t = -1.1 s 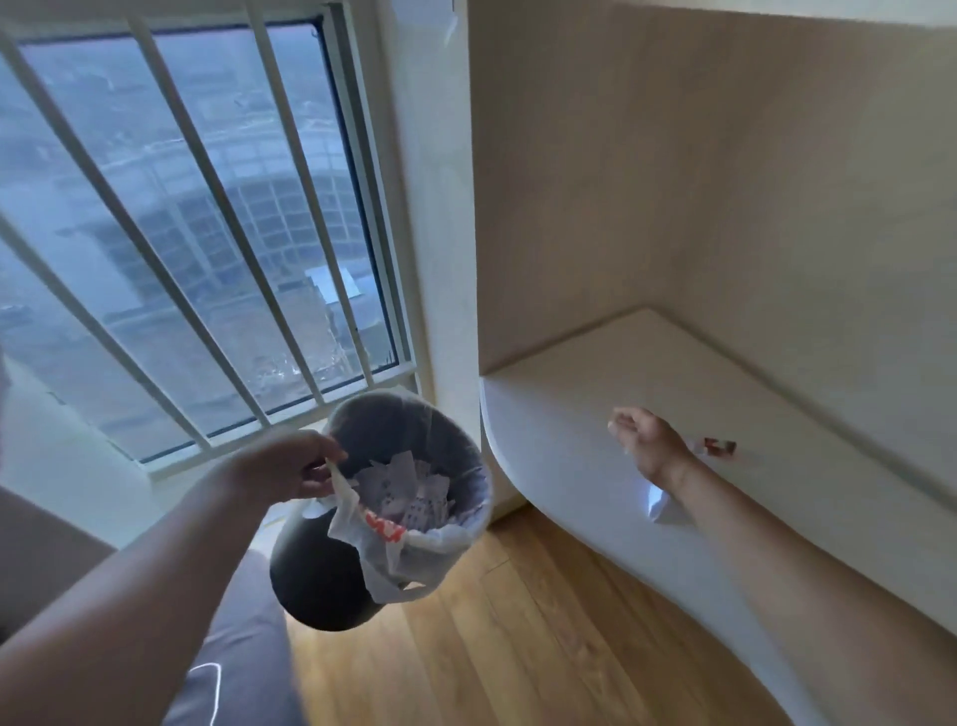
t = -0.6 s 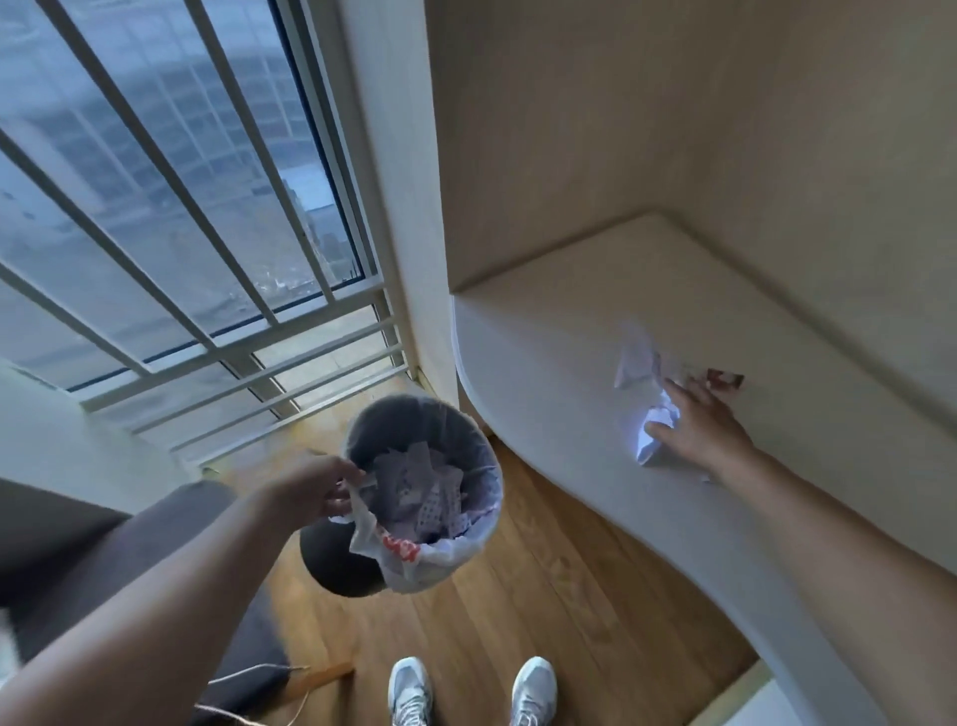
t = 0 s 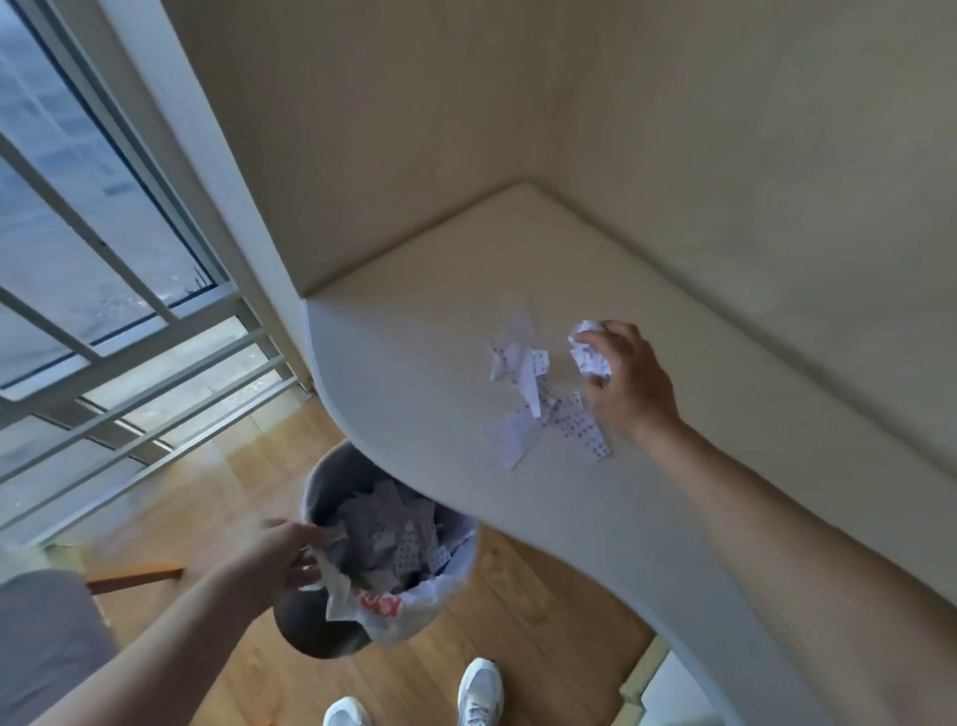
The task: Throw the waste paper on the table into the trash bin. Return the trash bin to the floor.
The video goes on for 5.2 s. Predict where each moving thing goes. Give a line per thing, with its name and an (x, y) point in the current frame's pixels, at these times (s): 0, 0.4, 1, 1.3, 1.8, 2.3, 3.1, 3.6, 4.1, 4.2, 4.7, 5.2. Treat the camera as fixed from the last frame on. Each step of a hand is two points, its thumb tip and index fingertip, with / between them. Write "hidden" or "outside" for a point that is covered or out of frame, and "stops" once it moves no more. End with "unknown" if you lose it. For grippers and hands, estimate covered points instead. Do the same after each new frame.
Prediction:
black trash bin with white liner: (380, 551) (394, 531) (361, 514) (352, 510) (382, 532) (378, 532) (355, 554) (438, 644) outside outside outside outside
crumpled white paper wad: (589, 350) (612, 346) (424, 387) (352, 428) (657, 419) (486, 409) (373, 542) (442, 652) outside outside outside outside
small red wrapper: (594, 354) (589, 351) (417, 401) (335, 488) (394, 494) (392, 493) (431, 566) (459, 619) outside outside outside outside
long white paper strips: (522, 359) (522, 359) (390, 405) (316, 491) (356, 500) (354, 497) (338, 507) (426, 622) outside outside (570, 723) (571, 718)
printed paper scraps: (559, 422) (559, 422) (559, 422) (559, 422) (559, 422) (459, 438) (356, 564) (427, 683) outside outside outside outside
left hand: (331, 550)/(317, 547) (343, 533)/(339, 528) (314, 513)/(311, 510) (298, 509)/(295, 508) (331, 514)/(330, 512) (326, 511)/(322, 505) (306, 539)/(305, 535) (373, 626)/(378, 614) outside/(483, 725) outside/(491, 717) (505, 705)/(518, 690) (505, 699)/(517, 682)
right hand: (594, 378)/(577, 340) (611, 358)/(606, 333) (420, 407)/(406, 379) (368, 446)/(336, 426) (651, 429)/(661, 394) (490, 431)/(478, 391) (357, 541)/(370, 483) (563, 697)/(580, 681) outside outside outside outside

